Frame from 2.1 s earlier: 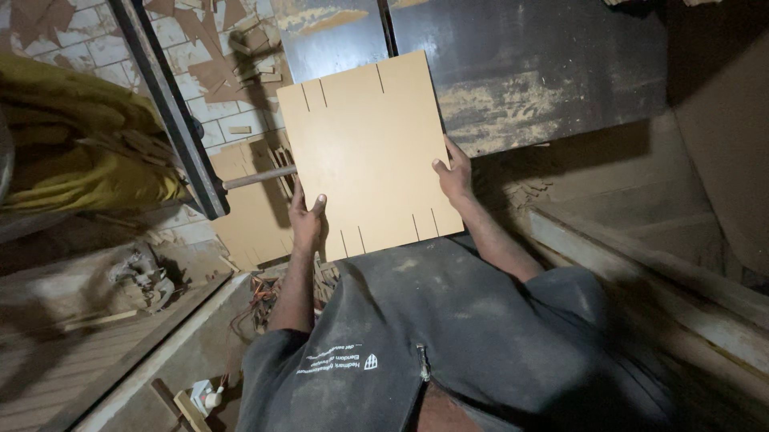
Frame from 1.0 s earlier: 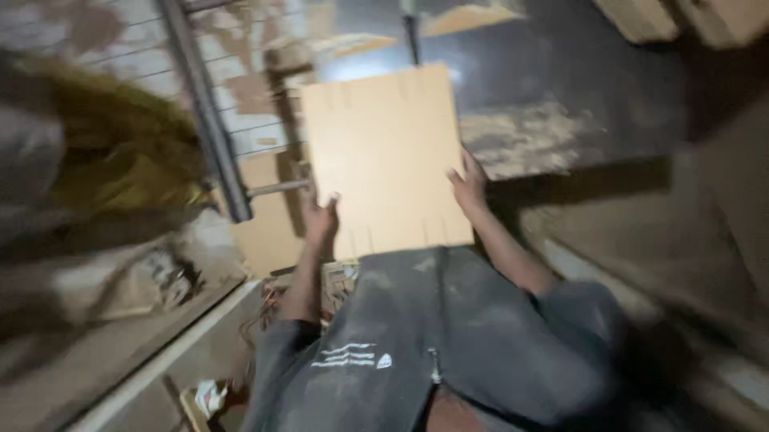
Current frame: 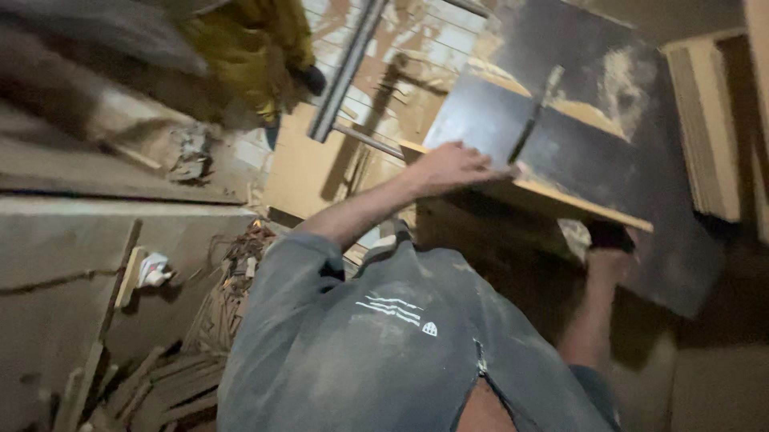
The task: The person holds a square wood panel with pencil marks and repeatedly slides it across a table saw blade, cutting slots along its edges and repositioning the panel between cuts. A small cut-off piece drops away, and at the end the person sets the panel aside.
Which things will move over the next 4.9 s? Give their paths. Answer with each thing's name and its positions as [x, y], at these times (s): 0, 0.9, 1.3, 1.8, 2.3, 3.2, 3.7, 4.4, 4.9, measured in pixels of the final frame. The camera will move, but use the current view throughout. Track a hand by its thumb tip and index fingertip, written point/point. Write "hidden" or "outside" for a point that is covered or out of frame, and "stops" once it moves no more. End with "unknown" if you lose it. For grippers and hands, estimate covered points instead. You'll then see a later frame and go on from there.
tan slotted wood panel: [523, 204] [516, 191] [519, 195] [550, 225] [561, 210] [535, 205] [536, 196] [480, 186] [491, 163]
left hand: [476, 170]/[519, 169] [430, 153]/[421, 121] [447, 177]/[437, 144] [496, 194]/[495, 165] [507, 180]/[505, 154] [478, 178]/[475, 152] [484, 168]/[482, 141] [427, 161]/[423, 135] [439, 139]/[436, 111]
right hand: [638, 212]/[617, 197] [600, 202]/[595, 188] [578, 233]/[608, 220] [605, 258]/[622, 247] [618, 243]/[638, 234] [587, 235]/[606, 222] [588, 233]/[608, 224] [536, 221]/[554, 209] [547, 200]/[566, 190]

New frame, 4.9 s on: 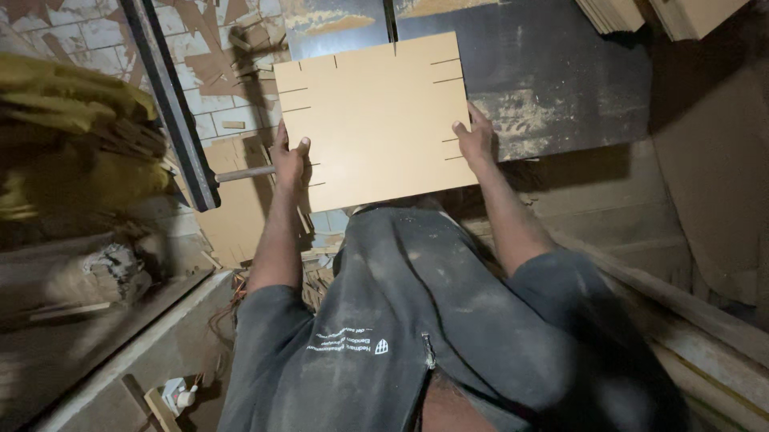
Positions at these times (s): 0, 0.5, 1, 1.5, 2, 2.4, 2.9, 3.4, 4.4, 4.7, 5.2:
tan slotted wood panel: [377, 122] [353, 162] [345, 143] [327, 157] [371, 107] [435, 125] [453, 104] [482, 129] [455, 137] [449, 128] [447, 128]
left hand: [311, 137]/[287, 107] [289, 177]/[268, 155] [280, 158]/[257, 130] [262, 171]/[226, 132] [353, 153]/[342, 142] [330, 122]/[314, 93] [366, 129]/[342, 103] [408, 141]/[397, 118] [385, 152]/[369, 132] [382, 135]/[366, 111] [380, 133]/[362, 107]
right hand: [453, 122]/[464, 98] [429, 157]/[438, 132] [421, 135]/[432, 109] [392, 158]/[406, 109] [473, 96]/[469, 79] [486, 114]/[492, 101] [519, 125]/[541, 99] [546, 145]/[566, 122] [521, 149]/[536, 124] [512, 129]/[529, 101] [506, 137]/[527, 109]

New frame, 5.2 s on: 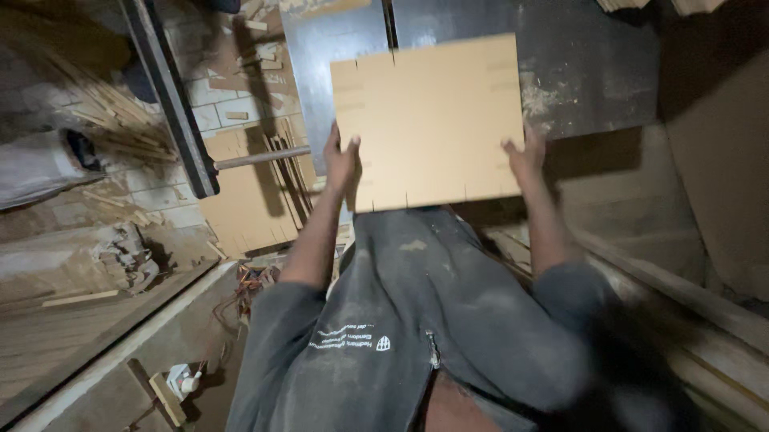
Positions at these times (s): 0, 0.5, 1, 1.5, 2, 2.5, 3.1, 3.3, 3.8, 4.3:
tan slotted wood panel: [431, 125] [379, 135] [374, 114] [343, 149] [340, 124] [327, 208] [250, 264] [237, 232] [232, 196] [232, 196]
left hand: [362, 130]/[344, 104] [309, 144]/[290, 123] [303, 122]/[286, 100] [274, 158]/[260, 139] [270, 132]/[252, 107] [258, 257]/[252, 255] [222, 335]/[219, 337] [226, 296]/[229, 297] [283, 220]/[277, 213] [330, 147]/[324, 130]
right hand: [496, 134]/[517, 104] [450, 139]/[463, 113] [447, 121]/[462, 88] [418, 151]/[430, 124] [414, 123]/[427, 95] [375, 189]/[371, 162] [216, 228]/[198, 211] [226, 216]/[211, 203] [390, 83]/[392, 55] [444, 144]/[452, 123]

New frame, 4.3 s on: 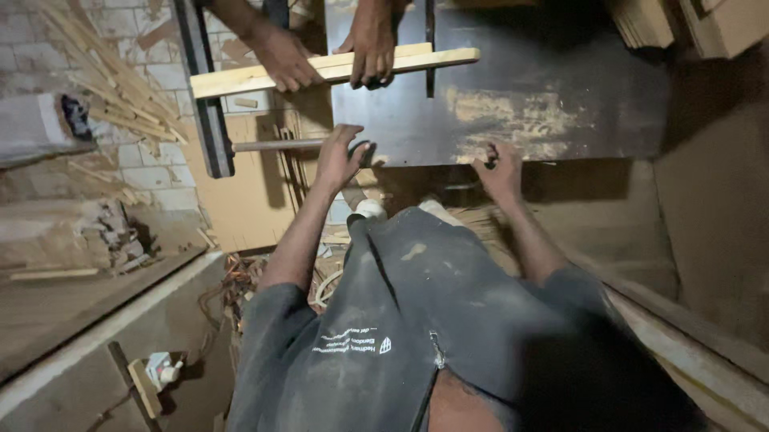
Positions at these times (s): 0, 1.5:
left hand: [365, 146]/[362, 128] [344, 225]/[335, 221]
right hand: [475, 156]/[485, 137] [471, 213]/[480, 205]

